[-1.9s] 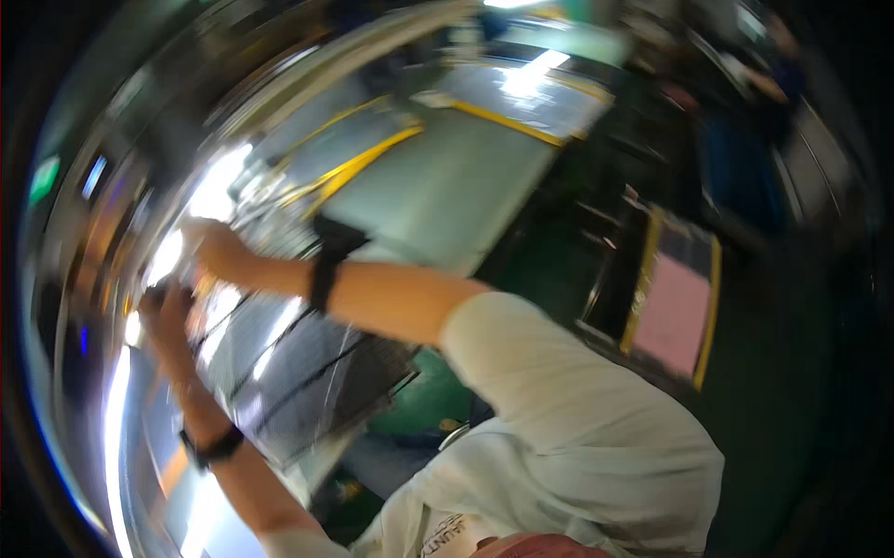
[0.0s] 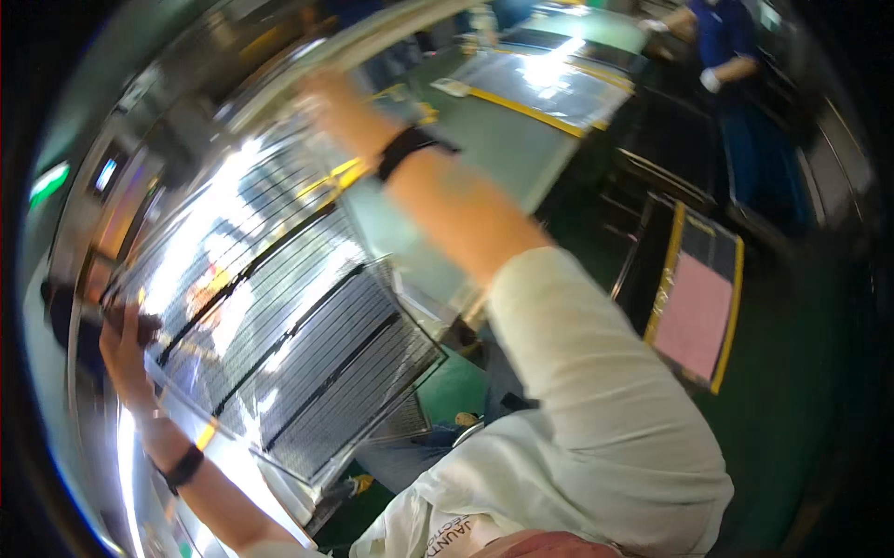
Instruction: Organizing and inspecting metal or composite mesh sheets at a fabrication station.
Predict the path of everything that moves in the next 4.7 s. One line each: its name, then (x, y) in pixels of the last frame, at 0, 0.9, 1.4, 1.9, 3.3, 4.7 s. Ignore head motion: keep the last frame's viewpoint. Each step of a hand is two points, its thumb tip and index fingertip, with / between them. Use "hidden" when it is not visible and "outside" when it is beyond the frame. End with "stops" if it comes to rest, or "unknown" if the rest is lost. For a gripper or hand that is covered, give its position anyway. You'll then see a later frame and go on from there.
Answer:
black mesh film sheet: (279, 314) (360, 338) (313, 413) (313, 413) (343, 340) (321, 320)
clear peel-off plastic film: (272, 160) (541, 192) (312, 385) (360, 492) hidden hidden
left hand: (129, 306)/(137, 312) (263, 403)/(262, 400) (276, 404)/(286, 366) (338, 479)/(345, 472) (354, 477)/(280, 462) (399, 376)/(369, 349)
right hand: (308, 118)/(293, 98) (556, 73)/(523, 75) (224, 291)/(201, 314) (380, 503)/(331, 499) (432, 354)/(422, 343) (485, 89)/(494, 98)

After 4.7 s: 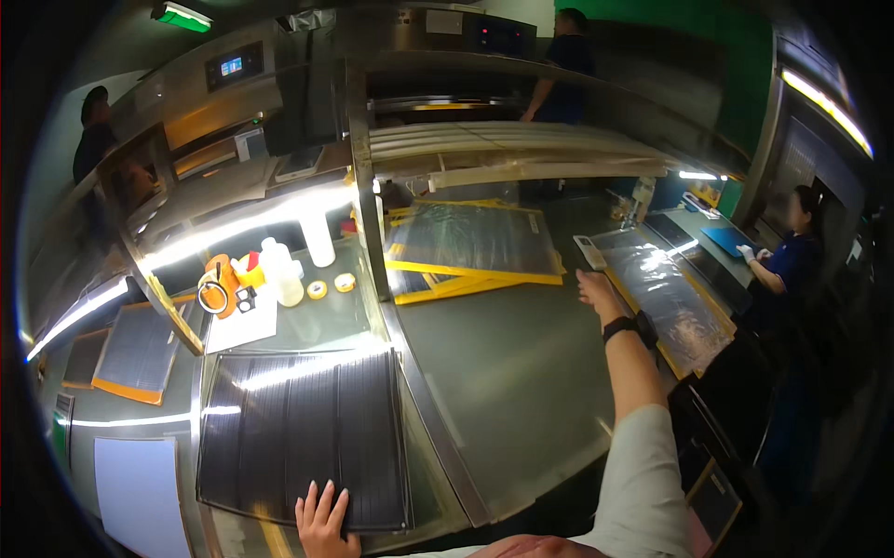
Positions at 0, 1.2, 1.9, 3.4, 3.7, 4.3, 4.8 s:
black mesh film sheet: (304, 435) (300, 439) (406, 456) (495, 479) (497, 475) (728, 457) (614, 538)
clear sleeve with yellow edges: (665, 296) (523, 399) (549, 372) (549, 372) (549, 372) (514, 407) (517, 387)
left hand: (363, 529)/(343, 492) (327, 519)/(335, 492) (388, 534)/(395, 520) (463, 552)/outside outside (531, 517)/(524, 496) (515, 480)/(512, 468)
right hand: (576, 269)/(578, 280) (516, 498)/(515, 497) (557, 504)/(544, 513) (562, 530)/(559, 519) (558, 530)/(558, 517) (720, 543)/(716, 532) outside

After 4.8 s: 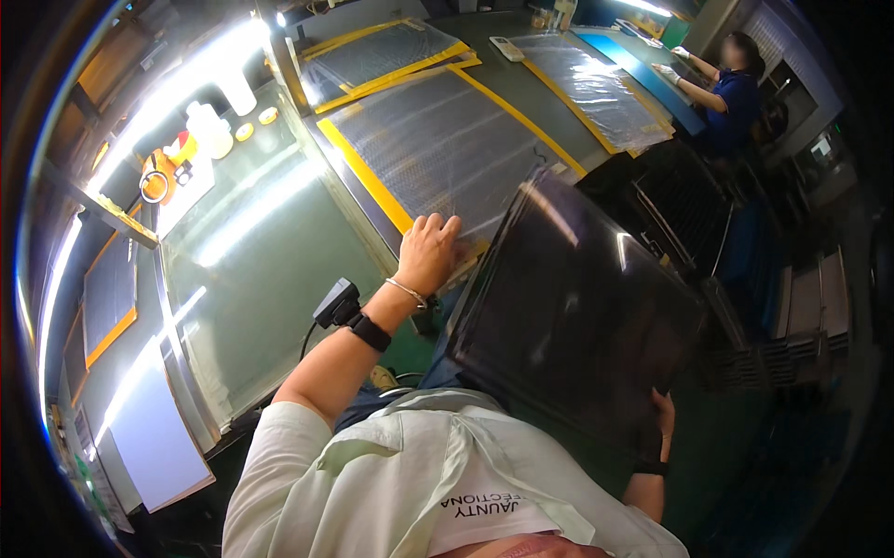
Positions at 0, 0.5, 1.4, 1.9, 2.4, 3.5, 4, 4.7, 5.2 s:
black mesh film sheet: (576, 314) (564, 309) (594, 273) (508, 241) (470, 286) hidden hidden hidden hidden
clear sleeve with yellow edges: (444, 153) (446, 153) (392, 185) (322, 225) (308, 259) (411, 199) (449, 42) (376, 66) (386, 61)
left hand: (460, 246)/(453, 232) (438, 222)/(431, 222) (449, 293)/(450, 283) (417, 299)/(411, 293) (412, 324)/(406, 324) (262, 363)/(241, 350) (260, 357)/(244, 342) (255, 381)/(245, 363) (258, 346)/(247, 336)
right hand: (655, 393)/(650, 374) (650, 368)/(639, 363) (651, 327)/(650, 311) (564, 256)/(555, 247) (526, 245)/(508, 262) (527, 190)/(527, 191) (519, 76)/(518, 72) (408, 89)/(415, 77) (621, 323)/(631, 321)

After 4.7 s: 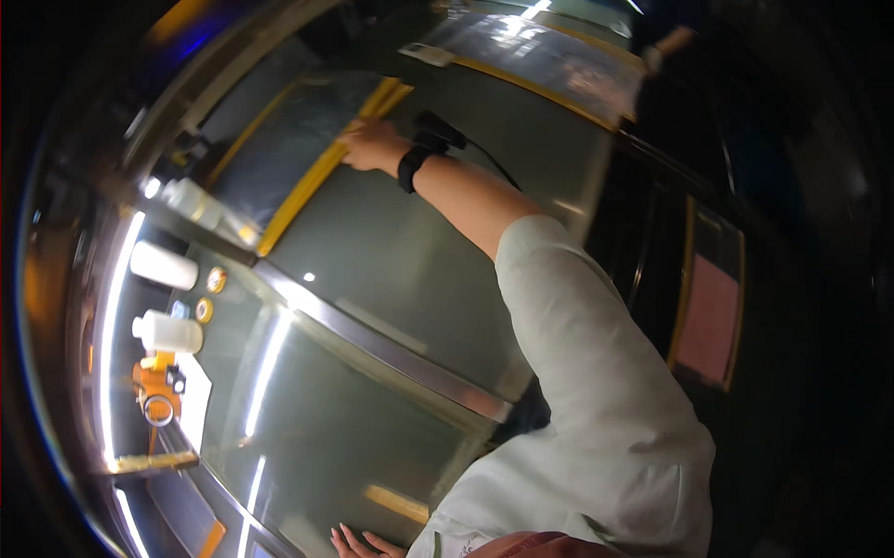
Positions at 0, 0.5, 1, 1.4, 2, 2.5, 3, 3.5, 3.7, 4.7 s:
yellow-edged sleeve with pink paper: (710, 296) (710, 296) (714, 302) (717, 293) (767, 341) outside outside outside outside (380, 521)
left hand: (376, 542)/(357, 530) (367, 529)/(350, 524) (342, 523)/(323, 513) (342, 519)/(322, 510) (353, 514)/(333, 507) (456, 535)/(466, 522) outside outside outside outside
right hand: (347, 162)/(346, 142) (682, 297)/(688, 287) (711, 352)/(731, 359) (724, 338)/(723, 336) (749, 344)/(752, 324) (504, 493)/(494, 483) (394, 416)/(367, 386) (393, 385)/(381, 367) (389, 351)/(386, 332) (434, 397)/(443, 391)

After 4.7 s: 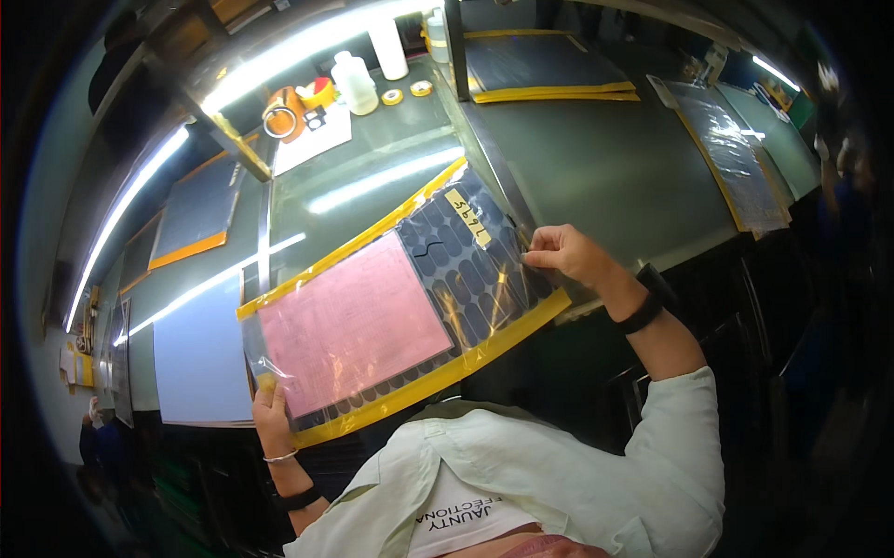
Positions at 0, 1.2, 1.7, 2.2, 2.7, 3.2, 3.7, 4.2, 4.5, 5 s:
yellow-edged sleeve with pink paper: (398, 307) (628, 133) (548, 81) (520, 88) stops
perforated copper-edged panel: hidden hidden hidden hidden hidden hidden hidden (121, 178) (118, 200) (195, 321)
left hand: (279, 385)/(280, 377) (330, 277)/(338, 263) (245, 440)/(271, 432) (235, 408)/(254, 407) (329, 428)/(336, 433) (339, 402)/(342, 405) (360, 430)/(365, 432) (395, 494)/(395, 497) (246, 487)/(254, 484) (161, 367)/(171, 356)
right hand: (527, 258)/(535, 261) (688, 248)/(686, 229) (600, 107)/(597, 115) (519, 106)/(526, 117) (464, 228)/(465, 226) (284, 393)/(254, 374) (149, 213)/(158, 219) (136, 145)/(143, 141) (156, 156)/(156, 151) (263, 213)/(258, 204)

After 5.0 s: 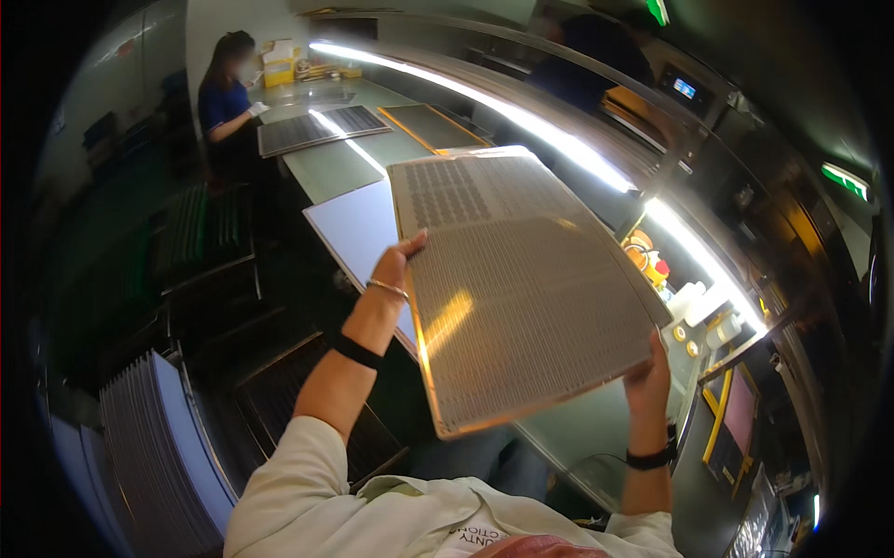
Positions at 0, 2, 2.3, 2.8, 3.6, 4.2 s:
perforated copper-edged panel: (520, 286) (414, 270) stops
plain glossy blue-grey panel: hidden (338, 401) (330, 404) (283, 390) (391, 326) (549, 335)
left hand: (418, 230)/(435, 240) (361, 403)/(357, 408) (350, 401)/(346, 406) (244, 437)/(252, 460) (272, 409)/(290, 397) (394, 289)/(415, 262)
right hand: (651, 339)/(644, 324) (570, 456)/(563, 448) (556, 460)/(548, 452) (418, 446)/(405, 451) (533, 432)/(530, 418) (605, 429)/(610, 420)

